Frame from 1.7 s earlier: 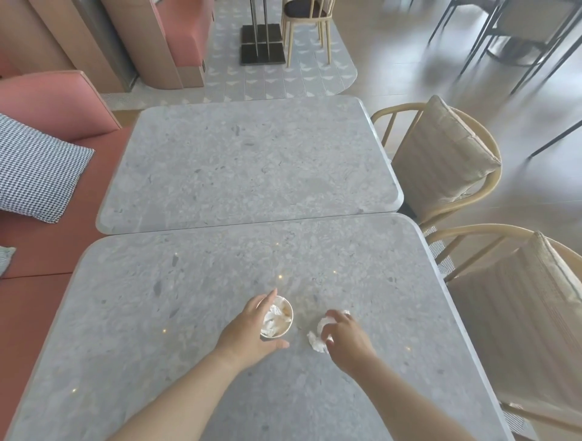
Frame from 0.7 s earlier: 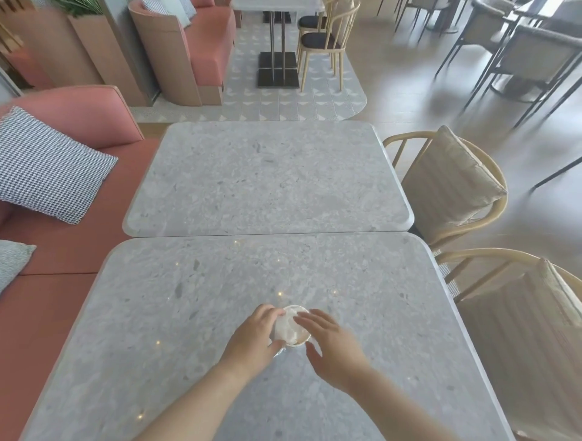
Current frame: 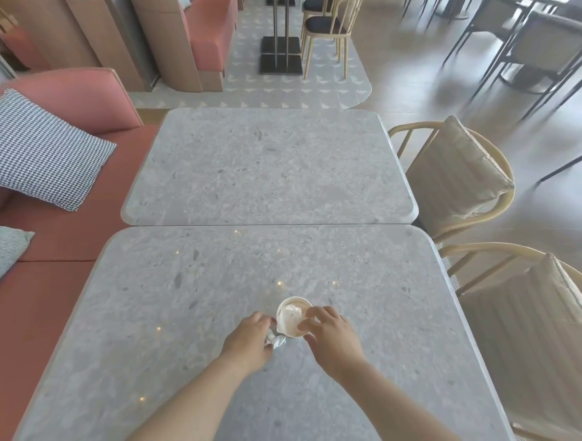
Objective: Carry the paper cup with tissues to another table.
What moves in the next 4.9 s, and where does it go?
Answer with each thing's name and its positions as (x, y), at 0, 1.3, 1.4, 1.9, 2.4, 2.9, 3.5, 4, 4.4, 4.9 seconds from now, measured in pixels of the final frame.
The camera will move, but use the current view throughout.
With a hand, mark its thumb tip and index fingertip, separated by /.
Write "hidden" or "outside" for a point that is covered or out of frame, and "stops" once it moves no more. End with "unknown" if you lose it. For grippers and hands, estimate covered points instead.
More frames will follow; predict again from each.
red paper cup stuffed with tissues: (295, 317) (350, 333) (356, 338) (486, 381) outside hidden hidden outside outside outside
small tissue scrap: (276, 340) (342, 321) (351, 329) hidden hidden hidden hidden hidden hidden hidden
left hand: (270, 339)/(276, 322) (343, 345)/(358, 321) (350, 348)/(365, 328) (480, 397)/(473, 378) outside unknown
right hand: (304, 331)/(296, 321) (365, 348)/(357, 347) (372, 353)/(364, 352) (512, 409)/(505, 406) outside unknown

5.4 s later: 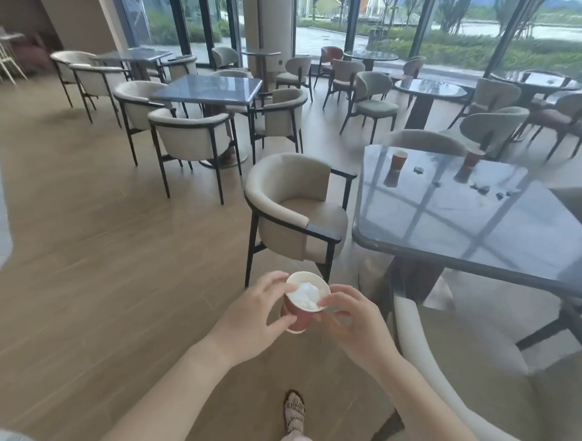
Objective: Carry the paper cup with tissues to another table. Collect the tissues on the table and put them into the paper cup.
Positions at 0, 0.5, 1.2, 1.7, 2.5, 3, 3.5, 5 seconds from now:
red paper cup stuffed with tissues: (304, 300) (248, 173) (221, 118) (251, 98) (318, 87) (362, 101) (399, 128) (448, 167)
left hand: (296, 316)/(298, 286) (246, 171)/(247, 157) (214, 117)/(215, 112) (246, 94)/(247, 94) (313, 85)/(319, 79) (355, 97)/(369, 93) (393, 121)/(407, 120) (439, 160)/(461, 159)
right hand: (315, 315)/(317, 310) (254, 174)/(254, 169) (223, 116)/(223, 113) (251, 97)/(252, 95) (314, 88)/(315, 85) (356, 98)/(360, 93) (393, 123)/(398, 121) (436, 165)/(443, 165)

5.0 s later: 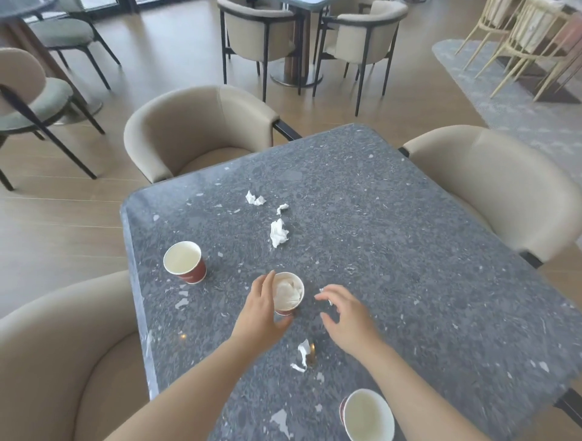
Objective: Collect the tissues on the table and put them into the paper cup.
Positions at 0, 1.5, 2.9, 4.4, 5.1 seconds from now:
red paper cup: (185, 262) (185, 262) (185, 262) (185, 262) (208, 303)
white tissue wad: (278, 233) (280, 219) (283, 234) (286, 354) (302, 345)
left hand: (295, 313)/(273, 269) (266, 252)/(260, 231) (270, 260)/(259, 230) (207, 318)/(208, 286) (205, 328)/(224, 318)
right hand: (322, 312)/(313, 297) (285, 224)/(279, 222) (286, 239)/(276, 238) (304, 363)/(285, 354) (305, 347)/(290, 339)

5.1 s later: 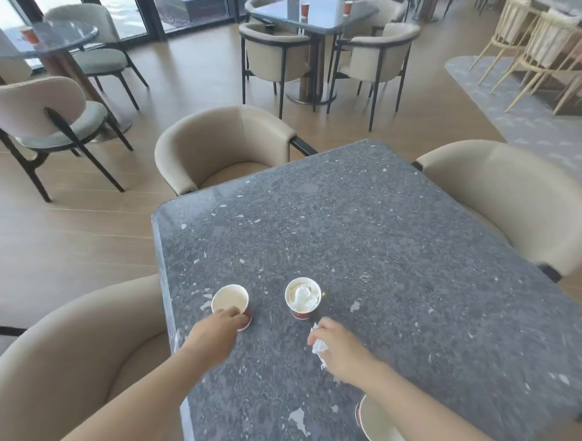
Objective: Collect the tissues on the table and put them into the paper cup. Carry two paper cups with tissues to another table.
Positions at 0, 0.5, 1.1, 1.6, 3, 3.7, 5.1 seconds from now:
red paper cup stuffed with tissues: (303, 298) (303, 298) (303, 298) (303, 298) (303, 298) (303, 298) (283, 330)
red paper cup: (232, 305) (305, 376) (301, 383) (310, 378) (324, 393) (309, 375) (244, 344)
red paper cup: (376, 420) (376, 420) (376, 420) (378, 413) (327, 428) (311, 394) (250, 373)
white tissue wad: (319, 346) (338, 369) (301, 383) hidden (319, 396) (308, 378) (247, 343)
left hand: (230, 327)/(246, 319) (297, 403)/(318, 403) (280, 396)/(282, 354) (305, 394)/(317, 343) (320, 422)/(332, 359) (311, 395)/(310, 343) (247, 358)/(251, 346)
right hand: (322, 349)/(308, 340) (339, 372)/(323, 365) (319, 382)/(307, 364) (391, 412)/(372, 389) (342, 365)/(331, 346) (345, 364)/(332, 346) (292, 337)/(286, 334)

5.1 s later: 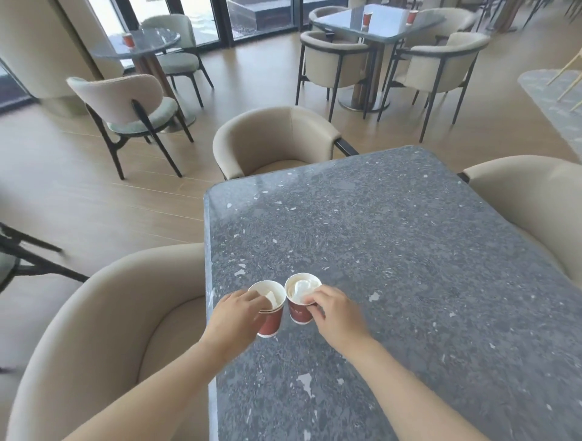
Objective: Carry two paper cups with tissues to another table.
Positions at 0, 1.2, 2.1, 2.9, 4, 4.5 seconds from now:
red paper cup stuffed with tissues: (302, 296) outside outside outside outside outside
red paper cup: (267, 298) outside outside outside outside outside
red paper cup: (269, 322) outside outside outside outside outside
left hand: (268, 310)/(273, 302) outside outside outside outside outside
right hand: (309, 302)/(304, 299) outside outside outside outside outside

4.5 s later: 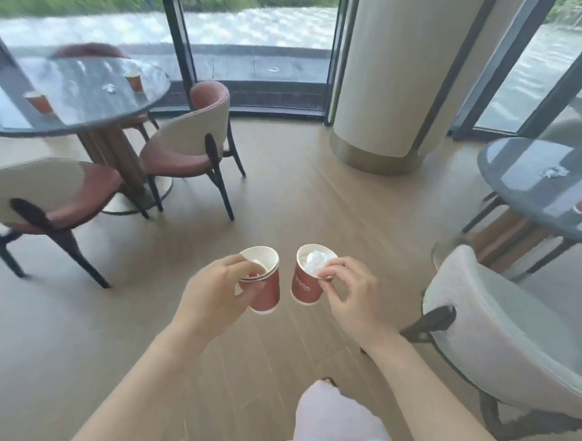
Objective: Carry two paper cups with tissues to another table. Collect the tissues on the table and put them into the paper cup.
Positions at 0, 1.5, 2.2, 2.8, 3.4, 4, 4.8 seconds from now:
red paper cup stuffed with tissues: (312, 273) (108, 79) (98, 80) (91, 78) stops
red paper cup: (260, 264) (84, 71) (78, 76) (72, 78) (76, 88) (44, 56) (71, 86)
red paper cup: (264, 295) (92, 81) (84, 80) hidden hidden hidden hidden
red paper cup: (39, 102) (39, 102) (39, 102) (39, 102) (52, 99) (59, 85) hidden
white tissue wad: hidden hidden (80, 76) (71, 79) (77, 89) (44, 57) hidden
left hand: (258, 283)/(263, 278) (88, 80)/(88, 76) (81, 82)/(81, 80) (73, 82)/(68, 78) (51, 95)/(48, 86) (55, 81)/(36, 67) (78, 88)/(73, 77)
right hand: (324, 283)/(320, 278) (115, 80)/(110, 77) (103, 82)/(100, 80) (87, 83)/(85, 79) (77, 94)/(70, 84) (45, 61)/(39, 51) (96, 89)/(88, 77)

